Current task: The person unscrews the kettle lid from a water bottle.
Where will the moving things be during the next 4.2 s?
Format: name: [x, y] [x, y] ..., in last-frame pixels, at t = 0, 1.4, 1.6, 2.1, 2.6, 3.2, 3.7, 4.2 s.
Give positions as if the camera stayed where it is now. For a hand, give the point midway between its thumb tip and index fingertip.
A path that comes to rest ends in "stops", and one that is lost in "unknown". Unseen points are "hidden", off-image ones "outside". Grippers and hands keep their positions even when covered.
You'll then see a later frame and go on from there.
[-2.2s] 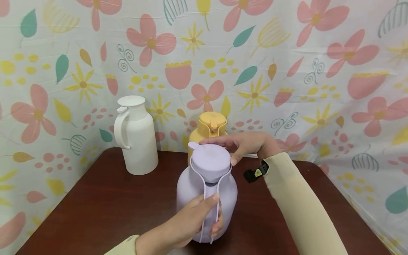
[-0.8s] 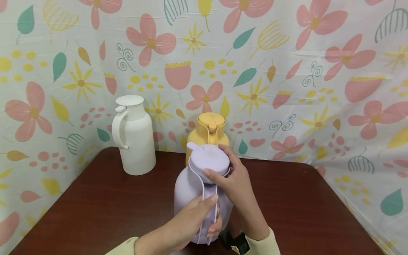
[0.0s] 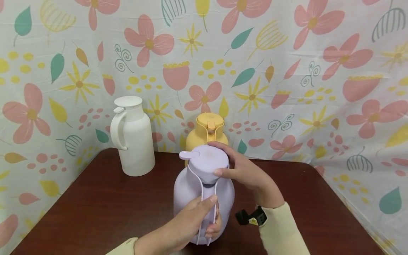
right hand: [216, 156] [225, 145] [224, 155] [219, 157] [218, 156] [218, 156] [217, 156] [221, 145]

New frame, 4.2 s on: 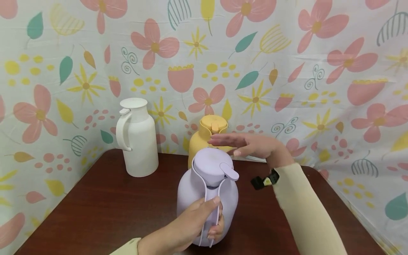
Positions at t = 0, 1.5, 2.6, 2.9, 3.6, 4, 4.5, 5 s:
right hand: [225, 147] [223, 161] [222, 158] [219, 157] [236, 159] [230, 165] [228, 162] [225, 161]

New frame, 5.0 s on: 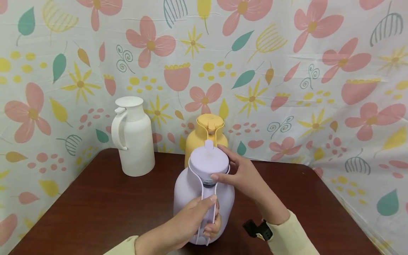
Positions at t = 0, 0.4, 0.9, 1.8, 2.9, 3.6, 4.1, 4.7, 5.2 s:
lavender kettle lid: [209, 162] [210, 163] [210, 162] [212, 153] [238, 150] [263, 163] [264, 173] [262, 189] [258, 200]
right hand: [221, 159] [221, 159] [221, 158] [223, 149] [249, 142] [275, 157] [277, 166] [273, 180] [267, 193]

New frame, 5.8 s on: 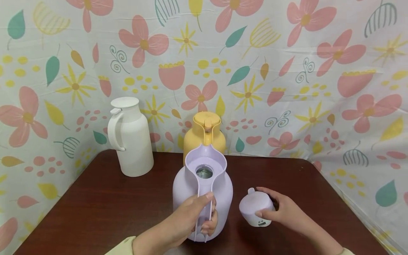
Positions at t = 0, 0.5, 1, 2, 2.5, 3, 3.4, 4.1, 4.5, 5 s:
lavender kettle body: [203, 193] [203, 194] [202, 193] [203, 193] [203, 192] [203, 193] [204, 194] [204, 193] [206, 195] [217, 196]
lavender kettle lid: [256, 208] [260, 216] [257, 221] [250, 225] [251, 224] [253, 224] [253, 224] [252, 224] [253, 224] [259, 223]
left hand: [218, 205] [219, 205] [219, 205] [218, 206] [219, 206] [218, 208] [218, 216] [217, 227] [222, 229] [235, 231]
right hand: [263, 200] [263, 210] [257, 216] [249, 222] [250, 223] [259, 223] [260, 223] [259, 224] [261, 223] [266, 224]

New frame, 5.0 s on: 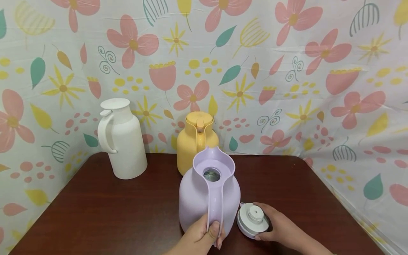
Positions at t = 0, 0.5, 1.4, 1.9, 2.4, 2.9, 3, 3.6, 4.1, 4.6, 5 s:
lavender kettle body: [210, 196] [225, 193] [250, 177] [256, 161] [257, 150] stops
lavender kettle lid: [252, 220] [264, 217] [283, 203] [285, 189] [284, 174] [283, 166] [284, 165] [285, 162] [285, 162] [284, 165] [282, 166]
left hand: [228, 229] [246, 225] [272, 195] [279, 172] [278, 159] [283, 156] [283, 155] [284, 156] [284, 155] [281, 156] [260, 179]
right hand: [260, 221] [269, 219] [288, 203] [292, 189] [290, 175] [289, 168] [290, 168] [289, 166] [290, 165] [296, 168] [306, 159]

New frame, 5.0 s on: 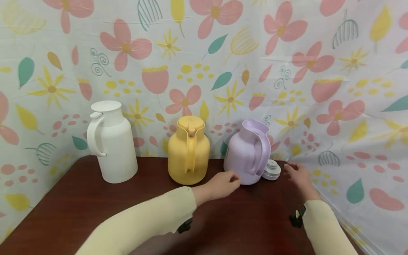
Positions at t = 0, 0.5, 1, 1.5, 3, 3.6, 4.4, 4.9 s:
yellow kettle: [189, 151] [189, 151] [189, 151] [189, 151] [188, 151] [188, 153] [186, 168] [184, 183]
left hand: [248, 183] [208, 192] [158, 130] [168, 126] [190, 135] [190, 137] [190, 150] [185, 165]
right hand: [293, 164] [286, 151] [254, 128] [230, 128] [204, 136] [204, 138] [202, 151] [202, 166]

